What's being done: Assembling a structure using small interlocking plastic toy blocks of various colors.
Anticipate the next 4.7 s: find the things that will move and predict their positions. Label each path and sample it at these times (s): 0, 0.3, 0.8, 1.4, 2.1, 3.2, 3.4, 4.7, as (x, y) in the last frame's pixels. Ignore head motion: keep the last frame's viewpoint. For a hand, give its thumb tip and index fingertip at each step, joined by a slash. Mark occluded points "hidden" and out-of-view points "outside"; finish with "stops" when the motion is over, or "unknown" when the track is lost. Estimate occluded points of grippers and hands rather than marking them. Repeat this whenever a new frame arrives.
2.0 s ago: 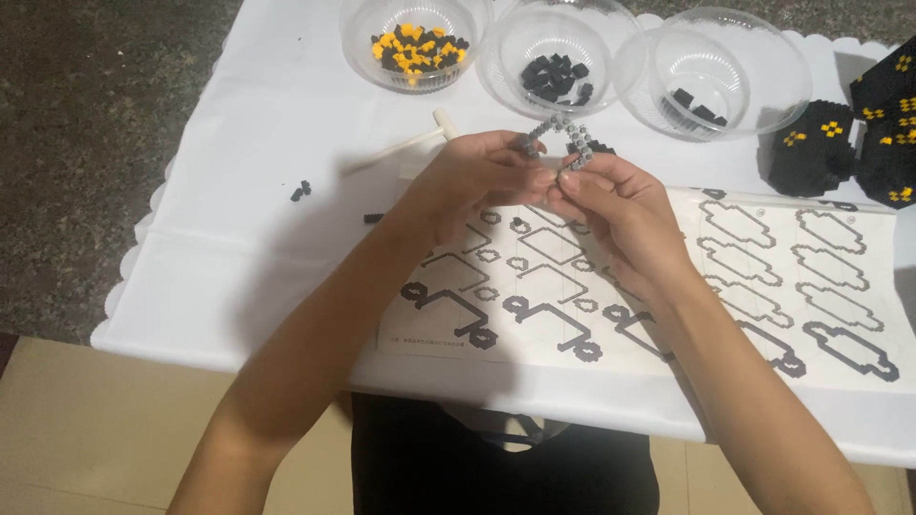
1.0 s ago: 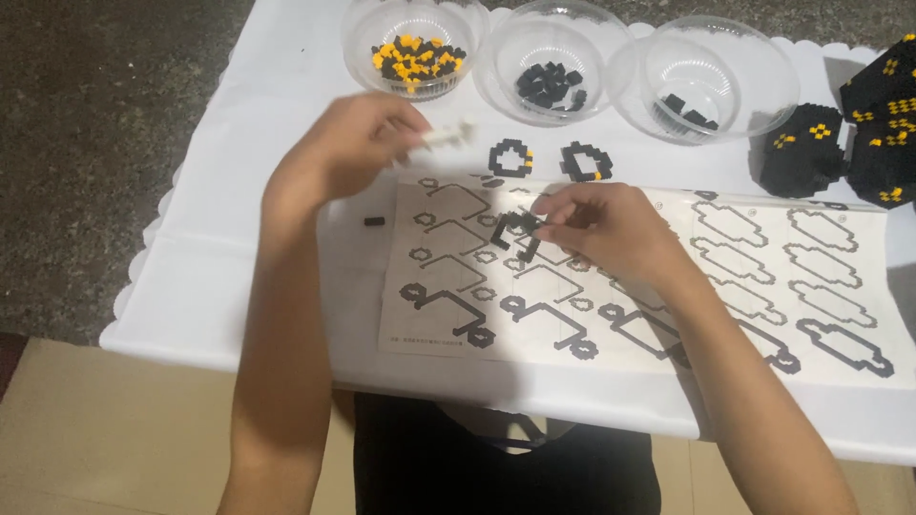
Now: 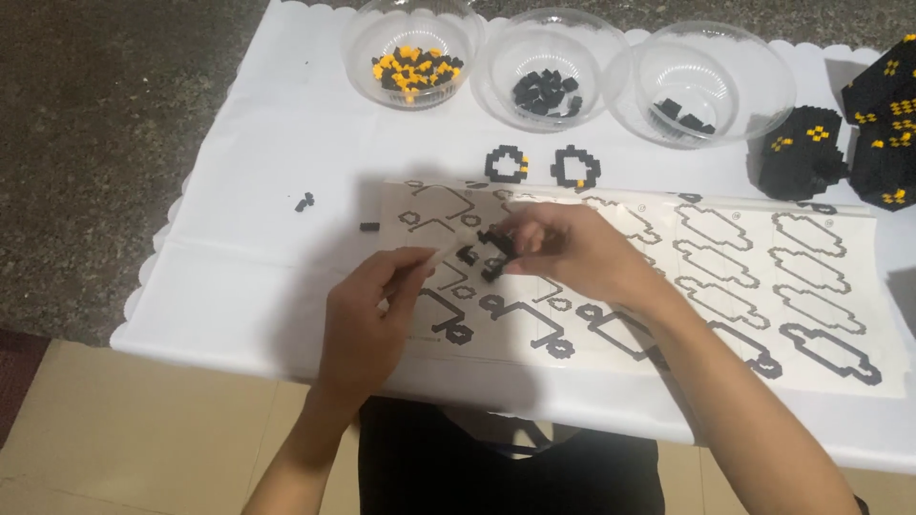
black toy-block frame: (488, 253) (503, 262) (507, 259) (512, 261) (525, 262) (529, 198) (538, 183) (536, 170)
small white plastic mallet: (437, 259) (470, 278) (491, 270) (460, 205) (432, 145) (413, 146) stops
small black toy brick: (369, 227) (369, 227) (369, 227) (369, 227) (369, 227) (389, 154) (421, 136) (512, 176)
left hand: (423, 267)/(430, 250) (451, 289)/(459, 274) (467, 294)/(479, 282) (428, 223)/(433, 216) (418, 141)/(429, 142) (395, 169)/(395, 150) (428, 149)/(426, 130) (512, 192)/(506, 166)
right hand: (510, 263)/(499, 228) (531, 266)/(522, 238) (524, 265)/(516, 238) (531, 262)/(516, 233) (526, 261)/(514, 232) (556, 203)/(545, 173) (560, 194)/(560, 170) (526, 201)/(543, 176)

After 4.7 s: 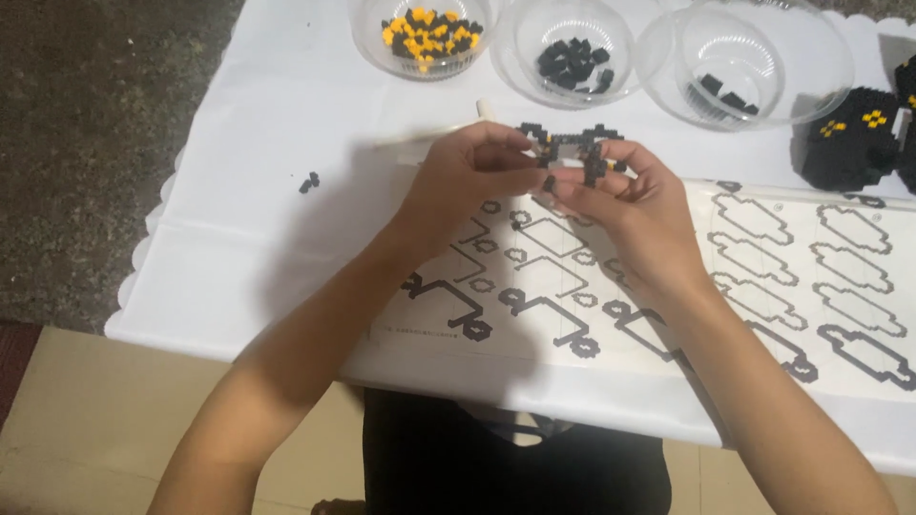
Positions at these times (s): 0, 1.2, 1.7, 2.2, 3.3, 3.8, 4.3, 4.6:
black toy-block frame: (571, 157) (569, 156) (571, 157) (569, 157) (582, 155) (583, 154) (561, 211) (565, 231)
small white plastic mallet: (445, 132) (445, 132) (445, 132) (445, 132) (445, 132) (445, 132) (450, 130) (487, 133)
left hand: (543, 181)/(535, 151) (538, 175)/(526, 145) (543, 177)/(526, 146) (539, 177)/(527, 144) (542, 177)/(537, 160) (544, 177)/(530, 163) (449, 124)/(436, 105) (471, 128)/(469, 131)
right hand: (559, 192)/(580, 164) (555, 190)/(564, 156) (553, 188)/(561, 158) (555, 192)/(562, 162) (556, 188)/(571, 154) (560, 190)/(575, 152) (563, 238)/(558, 185) (580, 238)/(568, 204)

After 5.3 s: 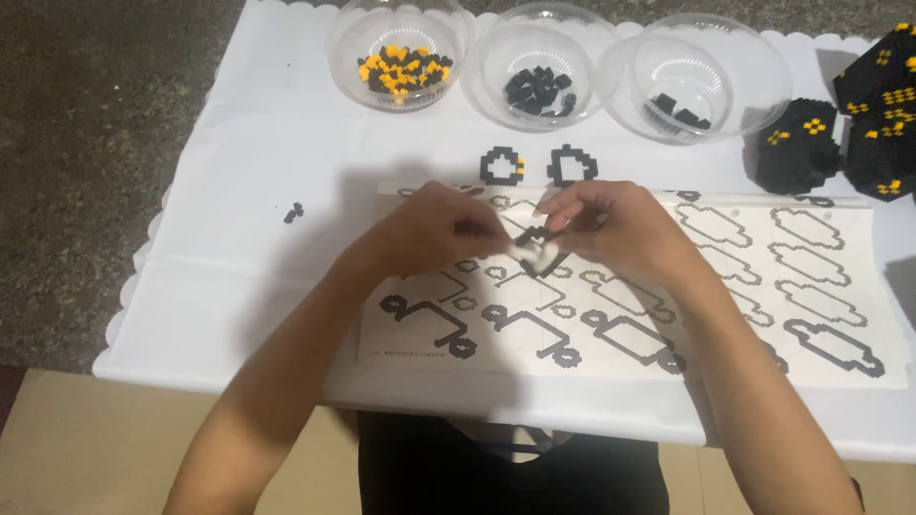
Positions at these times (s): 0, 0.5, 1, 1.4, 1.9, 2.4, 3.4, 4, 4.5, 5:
black toy-block frame: (540, 250) (541, 252) (551, 261) (556, 262) (555, 263) (554, 263) (557, 241) (546, 225) (540, 206) (534, 203)
small white plastic mallet: (512, 249) (526, 225) (503, 158) (520, 189) (522, 226) (526, 212) (469, 158) (428, 174) stops
left hand: (508, 242)/(510, 242) (512, 221)/(519, 223) (476, 169)/(491, 176) (497, 192)/(505, 193) (507, 229)/(510, 226) (508, 208)/(510, 207) (477, 189)/(485, 180) (520, 226)/(524, 209) (515, 207)/(517, 189) (507, 195)/(509, 185)
right hand: (561, 249)/(543, 223) (558, 248)/(545, 218) (559, 248)/(537, 222) (573, 246)/(553, 223) (568, 253)/(554, 225) (569, 248)/(554, 223) (555, 244)/(549, 205) (558, 207)/(553, 178) (563, 199)/(555, 189) (552, 199)/(541, 182)

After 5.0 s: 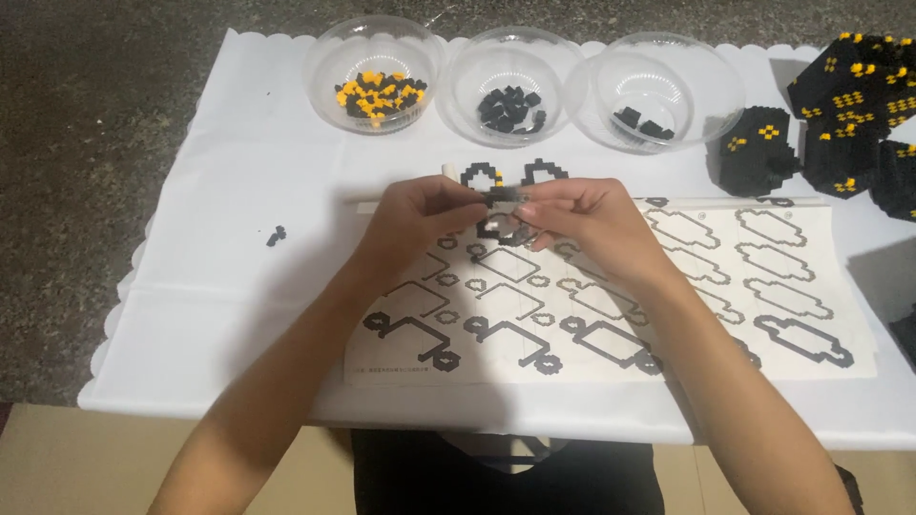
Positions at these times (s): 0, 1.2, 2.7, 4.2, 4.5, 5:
black toy-block frame: (505, 216) (558, 152) (495, 220) (434, 161) stops
black block assembly with yellow flower motifs: (753, 152) (753, 152) (763, 148) (826, 107) (793, 123) (765, 146)
left hand: (480, 209)/(482, 200) (459, 185)/(465, 180) (488, 213)/(493, 209) (416, 154)/(431, 144) stops
right hand: (521, 211)/(511, 195) (567, 164)/(564, 142) (741, 119)/(807, 126) (792, 107)/(898, 70) (767, 119)/(861, 88) (746, 129)/(817, 115)

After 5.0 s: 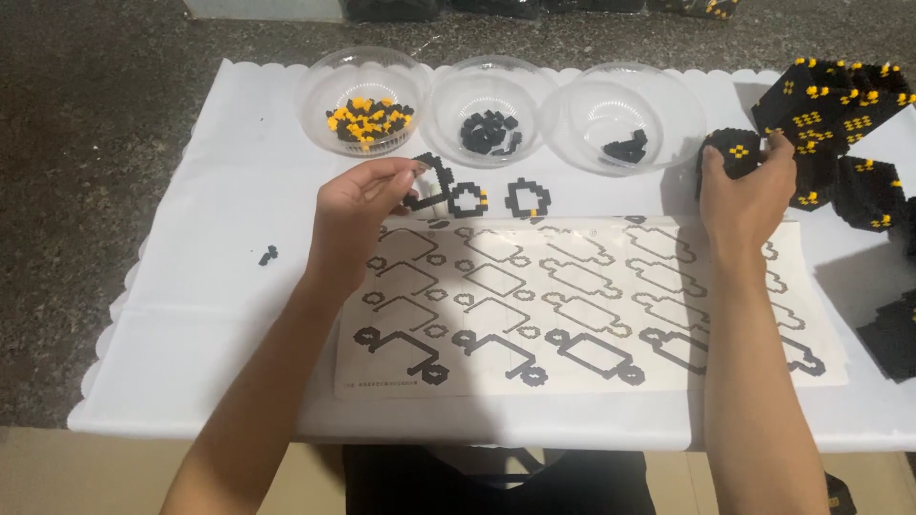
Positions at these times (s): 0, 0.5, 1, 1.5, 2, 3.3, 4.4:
black toy-block frame: (426, 182) (480, 215) (500, 211) (497, 218) (492, 219) (492, 225) (492, 228)
left hand: (406, 177)/(419, 169) (459, 214)/(467, 197) (457, 209)/(467, 191) (464, 216)/(459, 199) (466, 214)/(460, 199) (470, 219)/(463, 198) (468, 224)/(465, 203)
right hand: (712, 149)/(776, 135) (503, 209)/(492, 192) (519, 202)/(495, 196) (511, 213)/(495, 213) (505, 212)/(495, 219) (492, 222)/(489, 213) (480, 227)/(481, 209)

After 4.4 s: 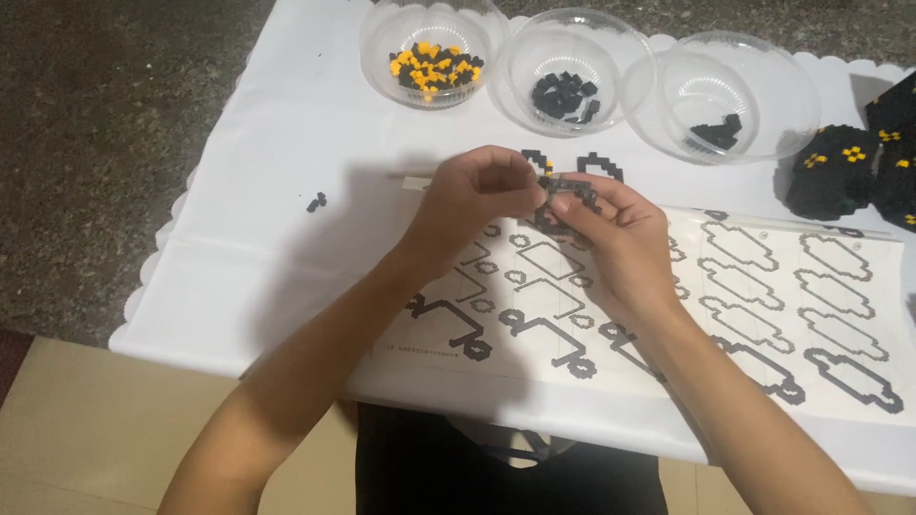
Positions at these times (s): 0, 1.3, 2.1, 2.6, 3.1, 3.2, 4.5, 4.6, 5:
left hand: (540, 197)/(540, 172) (539, 188)/(534, 162) (530, 185)/(524, 167) (528, 183)/(518, 167) (528, 182)/(517, 166) (529, 183)/(519, 166) (535, 204)/(536, 174) (535, 203)/(536, 174) (543, 198)/(541, 170)
right hand: (553, 202)/(556, 181) (554, 212)/(570, 166) (544, 229)/(565, 161) (540, 236)/(562, 158) (541, 234)/(560, 159) (552, 218)/(561, 160) (567, 195)/(569, 177) stops

